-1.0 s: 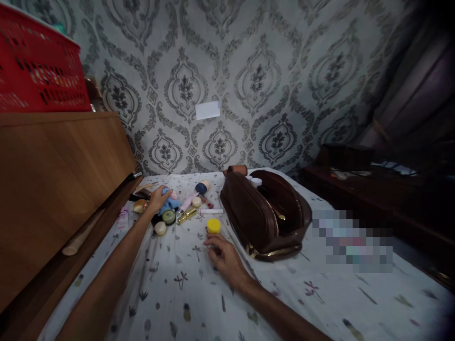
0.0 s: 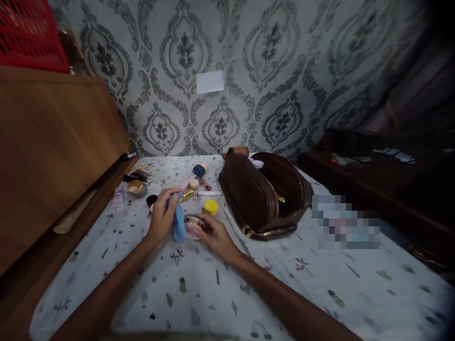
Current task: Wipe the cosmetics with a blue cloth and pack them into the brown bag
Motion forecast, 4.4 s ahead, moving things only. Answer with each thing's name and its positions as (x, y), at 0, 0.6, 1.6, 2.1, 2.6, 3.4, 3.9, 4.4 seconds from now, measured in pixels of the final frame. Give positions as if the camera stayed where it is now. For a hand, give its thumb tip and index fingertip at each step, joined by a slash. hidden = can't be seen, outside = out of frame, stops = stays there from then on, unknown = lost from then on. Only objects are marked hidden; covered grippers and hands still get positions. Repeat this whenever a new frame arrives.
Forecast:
blue cloth: (178, 224) (188, 230) (183, 229) (185, 230) (185, 236) (184, 243) (186, 242) (192, 242)
round pink compact: (193, 226) (199, 226) (200, 221) (200, 220) (199, 221) (198, 225) (202, 221) (204, 221)
left hand: (179, 197)/(185, 194) (195, 225)/(198, 208) (194, 228)/(196, 212) (199, 237)/(195, 202) (192, 221)/(196, 206) (188, 212)/(196, 211) (193, 221)/(199, 213) (198, 235)/(208, 221)
right hand: (193, 228)/(191, 220) (196, 227)/(198, 226) (203, 222)/(203, 218) (201, 226)/(198, 214) (204, 223)/(203, 219) (198, 243)/(201, 222) (197, 232)/(203, 214) (197, 236)/(204, 216)

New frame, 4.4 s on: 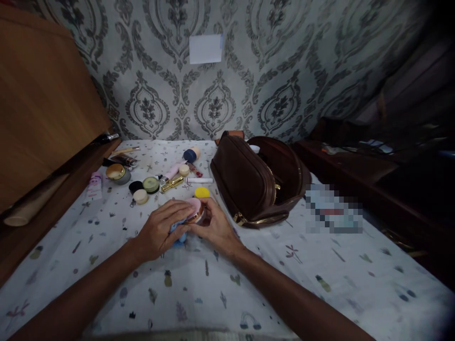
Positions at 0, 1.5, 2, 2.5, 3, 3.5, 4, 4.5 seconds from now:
blue cloth: (178, 234) (172, 237) (166, 229) (175, 227) (177, 229) (169, 227) (184, 214) (170, 208)
round pink compact: (193, 209) (193, 210) (191, 210) (191, 206) (193, 208) (194, 212) (230, 209) (271, 192)
left hand: (186, 226)/(198, 209) (179, 214)/(194, 218) (174, 201)/(182, 200) (190, 217)/(181, 186) (185, 213)/(188, 191) (182, 217)/(184, 203) (196, 210)/(198, 194) (220, 187)/(222, 165)
right hand: (185, 225)/(193, 204) (183, 227)/(195, 194) (185, 226)/(195, 196) (200, 209)/(195, 191) (195, 225)/(196, 206) (209, 215)/(196, 209) (225, 248)/(219, 188) (258, 220)/(268, 158)

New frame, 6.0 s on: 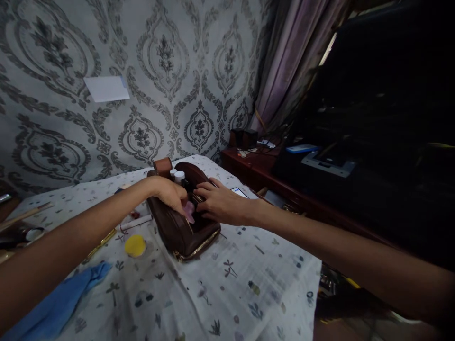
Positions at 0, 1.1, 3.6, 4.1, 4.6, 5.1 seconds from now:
round pink compact: (188, 210) (197, 226) stops
left hand: (187, 222)/(178, 213) (186, 222)/(193, 219) (185, 204)/(183, 209) (145, 235)/(152, 223) (114, 264)/(127, 247) (96, 261)/(103, 251)
right hand: (203, 215)/(198, 211) (201, 211)/(203, 211) (226, 223)/(206, 223) (220, 245)/(199, 236) (148, 283)/(132, 295) (118, 284)/(102, 296)

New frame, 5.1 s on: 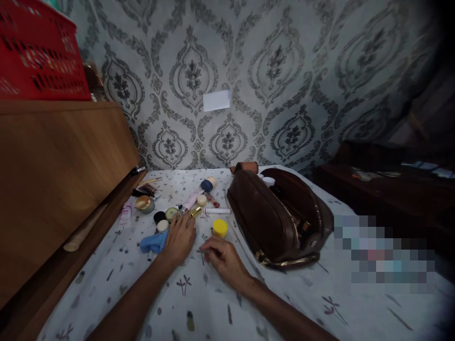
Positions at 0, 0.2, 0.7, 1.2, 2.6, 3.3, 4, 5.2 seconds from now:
blue cloth: (154, 242) (154, 242) (154, 242) (154, 242) (154, 242) (171, 249) (182, 243) (204, 259)
white tube with black cap: (182, 208) (182, 208) (180, 208) hidden (207, 229) (208, 234) (199, 241) (207, 233)
left hand: (193, 228)/(195, 223) (193, 227)/(196, 223) (177, 206)/(174, 207) (180, 210)/(177, 208) (209, 218)/(203, 219) (180, 235)/(183, 235) (195, 222)/(190, 228) (211, 229)/(214, 229)
right hand: (210, 253)/(200, 254) (210, 255)/(200, 257) (211, 256)/(200, 258) (208, 260)/(197, 259) (207, 243)/(206, 240) (207, 242)/(207, 241) (202, 254)/(203, 249) (210, 241)/(211, 250)

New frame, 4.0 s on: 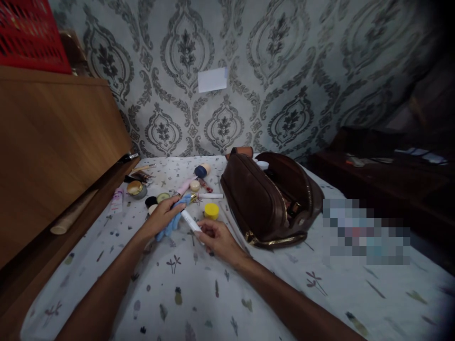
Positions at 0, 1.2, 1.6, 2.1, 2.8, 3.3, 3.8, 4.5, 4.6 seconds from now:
blue cloth: (171, 222) (192, 236) (189, 232) (192, 224) (199, 224) (196, 226) (192, 230) (187, 235) (187, 235)
white tube with black cap: (191, 222) (197, 213) (197, 213) (205, 219) (203, 225) (200, 220) (200, 228) (198, 220) (197, 220)
left hand: (186, 203)/(182, 210) (201, 208)/(206, 210) (203, 217)/(198, 221) (202, 232)/(194, 232) (206, 233)/(206, 216) (206, 216)/(202, 212) unknown
right hand: (193, 233)/(194, 230) (200, 220)/(202, 230) (204, 219)/(206, 219) (216, 207)/(217, 206) (207, 214)/(214, 219) (196, 239)/(195, 219) (196, 231)/(199, 233) (203, 216)/(205, 225) (202, 219)/(204, 226)

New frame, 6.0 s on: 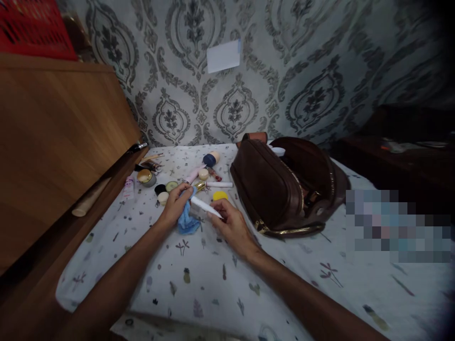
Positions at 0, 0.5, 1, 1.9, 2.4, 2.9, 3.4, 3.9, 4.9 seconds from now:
blue cloth: (187, 218) (187, 220) (185, 217) (185, 216) (187, 217) (188, 216) (190, 218) (190, 223) (188, 232)
white tube with black cap: (205, 207) (204, 210) (205, 207) (205, 207) (204, 204) (200, 208) (206, 208) (198, 211) (209, 219)
left hand: (195, 188)/(193, 193) (194, 188)/(193, 195) (193, 186)/(189, 194) (194, 190)/(194, 187) (191, 187)/(191, 188) (191, 185)/(190, 192) (199, 194)/(201, 191) (205, 200)/(204, 205) (207, 233)/(216, 224)
right hand: (208, 214)/(209, 210) (208, 209)/(208, 211) (209, 216)/(211, 211) (211, 207)/(209, 220) (207, 209)/(212, 219) (202, 216)/(205, 218) (209, 210)/(206, 217) (215, 201)/(213, 204) (220, 199)/(218, 195)

